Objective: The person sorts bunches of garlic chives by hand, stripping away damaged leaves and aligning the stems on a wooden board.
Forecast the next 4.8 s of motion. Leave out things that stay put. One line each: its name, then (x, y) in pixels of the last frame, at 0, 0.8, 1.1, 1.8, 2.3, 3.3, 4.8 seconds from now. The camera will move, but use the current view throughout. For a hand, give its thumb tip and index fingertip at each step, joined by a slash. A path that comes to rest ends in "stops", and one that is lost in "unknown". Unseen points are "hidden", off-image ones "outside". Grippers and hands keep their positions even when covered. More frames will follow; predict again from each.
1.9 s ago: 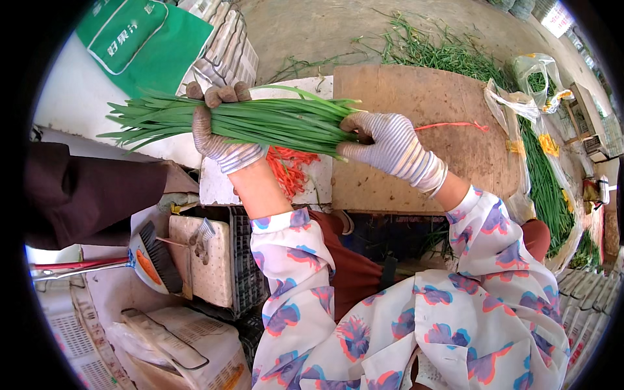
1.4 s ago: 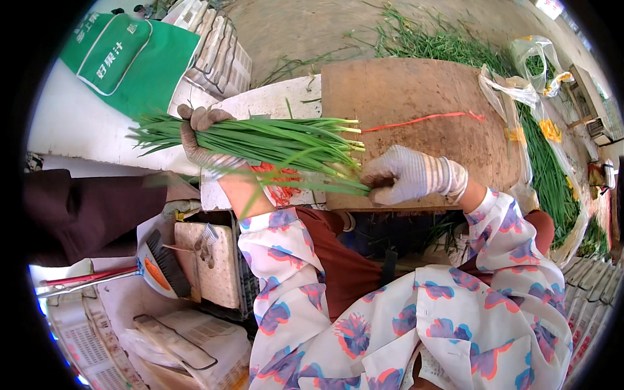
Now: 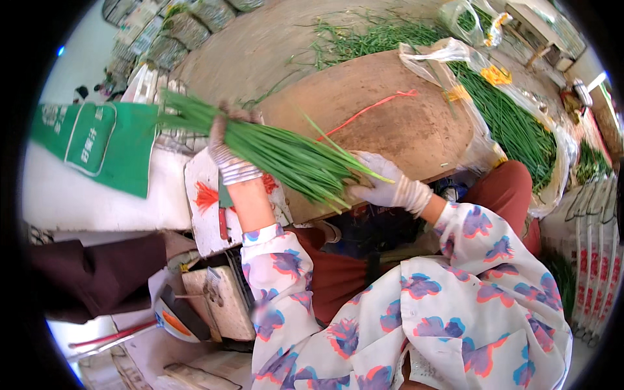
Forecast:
small bunch of garlic chives: (268, 151) (336, 116) (324, 104) (326, 115) stops
large bunch of garlic chives: hidden hidden hidden (494, 128) (494, 128) (487, 133) (580, 108)
left hand: (216, 119)/(223, 106) (298, 103)/(264, 107) (342, 117)/(316, 113) (452, 117)/(456, 93) (534, 184)/(517, 184) (516, 170)/(514, 181) (607, 132)/(612, 144)
right hand: (354, 191)/(343, 154) (390, 125)/(402, 110) (359, 140)/(365, 119) (533, 158)/(538, 134) (531, 187)/(539, 164) (524, 168)/(527, 171) unknown

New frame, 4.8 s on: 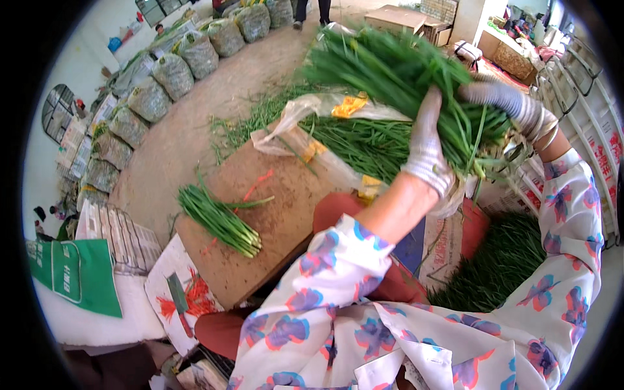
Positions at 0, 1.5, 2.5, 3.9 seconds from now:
large bunch of garlic chives: (409, 86) (304, 179) (242, 115) (158, 134)
left hand: (432, 87)/(458, 89) (294, 159)/(290, 173) (284, 158)/(271, 134) (116, 94)/(119, 83)
right hand: (461, 95)/(439, 87) (298, 176)/(298, 175) (281, 154)/(268, 113) (231, 128)/(236, 131)

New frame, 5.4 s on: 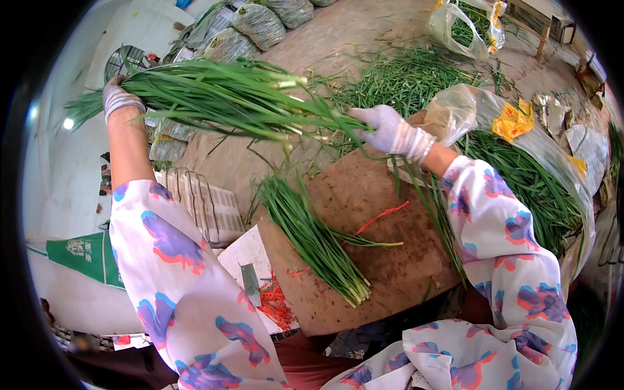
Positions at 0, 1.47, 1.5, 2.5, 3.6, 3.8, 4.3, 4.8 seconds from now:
large bunch of garlic chives: (210, 97) (175, 123) (177, 121) (155, 119) (158, 99) (174, 83) (147, 105) (154, 107)
handful of damaged chive leaves: (343, 125) (318, 109) (329, 107) hidden hidden hidden hidden hidden
left hand: (126, 72)/(131, 72) (104, 98)/(108, 94) (101, 103)/(105, 101) (88, 107)/(92, 111) (80, 91)/(86, 85) (101, 64)/(107, 61) (77, 109)/(85, 101) (85, 102)/(94, 97)
right hand: (358, 130)/(350, 117) (355, 126)/(352, 121) (371, 117)/(369, 115) (417, 100)/(411, 77) (271, 143)/(274, 96) (251, 110)/(252, 112) (399, 79)/(405, 59) (315, 132)/(317, 128)

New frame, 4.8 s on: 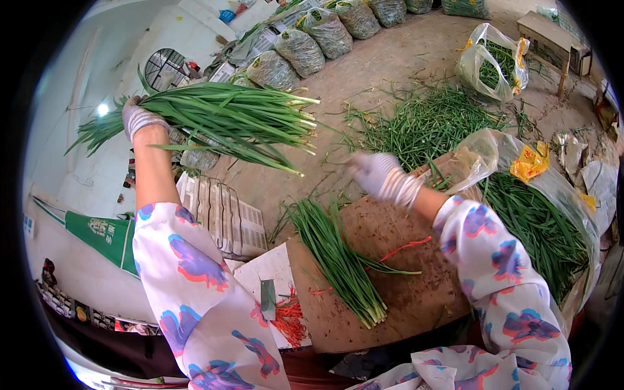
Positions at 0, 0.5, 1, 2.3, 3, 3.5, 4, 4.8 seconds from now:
large bunch of garlic chives: (205, 117) (237, 133) (211, 159) (220, 176) (229, 183) (230, 176) (226, 187) (235, 190)
left hand: (138, 94)/(147, 93) (142, 104)/(147, 104) (135, 133)/(139, 128) (134, 151)/(138, 130) (144, 157)/(148, 136) (140, 150)/(143, 126) (130, 169)/(132, 138) (136, 177)/(139, 129)
right hand: (353, 164)/(355, 161) (334, 135)/(337, 120) (359, 151)/(363, 147) (359, 155)/(352, 143) (382, 172)/(367, 163) (330, 163)/(342, 163) (407, 155)/(411, 151) (341, 159)/(340, 151)

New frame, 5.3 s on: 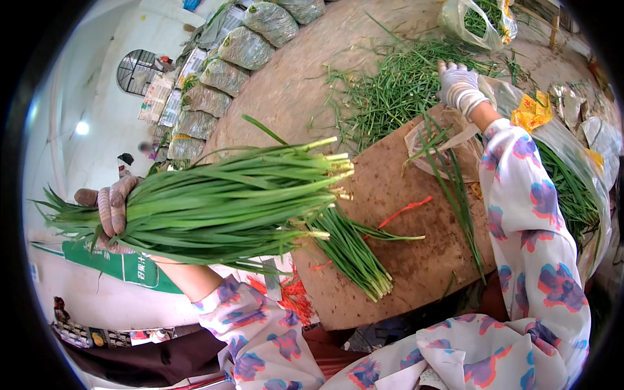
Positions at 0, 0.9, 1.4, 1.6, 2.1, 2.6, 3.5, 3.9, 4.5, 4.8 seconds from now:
large bunch of garlic chives: (203, 207) (211, 203) (210, 220) (214, 218) (336, 136) (343, 130) (262, 136) (242, 163) (204, 186) (218, 161)
left hand: (94, 247)/(77, 211) (91, 241)/(70, 187) (90, 253)/(66, 209) (93, 254)/(65, 204) outside outside/(277, 7) (193, 109)/(200, 111) (159, 163)/(165, 161) (134, 193)/(138, 191) (140, 162)/(147, 162)
right hand: (422, 77)/(423, 59) (315, 119)/(309, 118) (383, 68)/(369, 72) (409, 77)/(405, 55) (277, 141)/(250, 53) (309, 63)/(296, 35) (366, 179)/(360, 162) (367, 197)/(353, 187) (375, 124)/(358, 105) (337, 197)/(328, 182)

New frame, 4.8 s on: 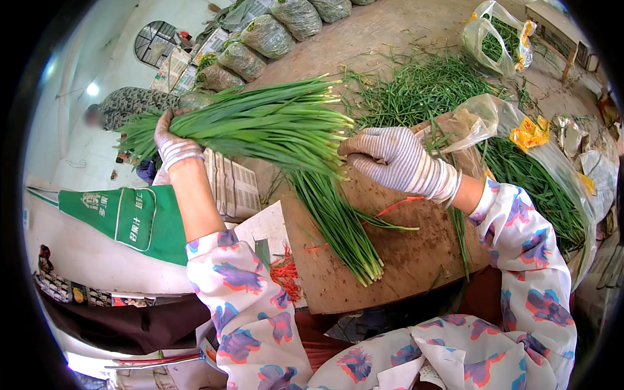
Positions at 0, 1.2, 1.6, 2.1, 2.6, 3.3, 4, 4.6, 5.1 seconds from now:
large bunch of garlic chives: (244, 125) (255, 97) (246, 103) (258, 96) (250, 105) (265, 131) (234, 150) (247, 147) (223, 153)
left hand: (170, 110)/(177, 110) (201, 69)/(211, 68) (182, 76)/(190, 76) (194, 70)/(205, 67) (174, 93)/(180, 93) (189, 88)/(202, 78) (148, 133)/(159, 114) (162, 112)/(178, 89) (146, 136)/(155, 114)
right hand: (356, 161)/(350, 148) (340, 132)/(341, 125) (427, 110)/(425, 102) (359, 134)/(364, 121) (419, 88)/(415, 70) (350, 139)/(342, 132) (463, 112)/(456, 96) (351, 150)/(353, 146) (436, 116)/(436, 113)

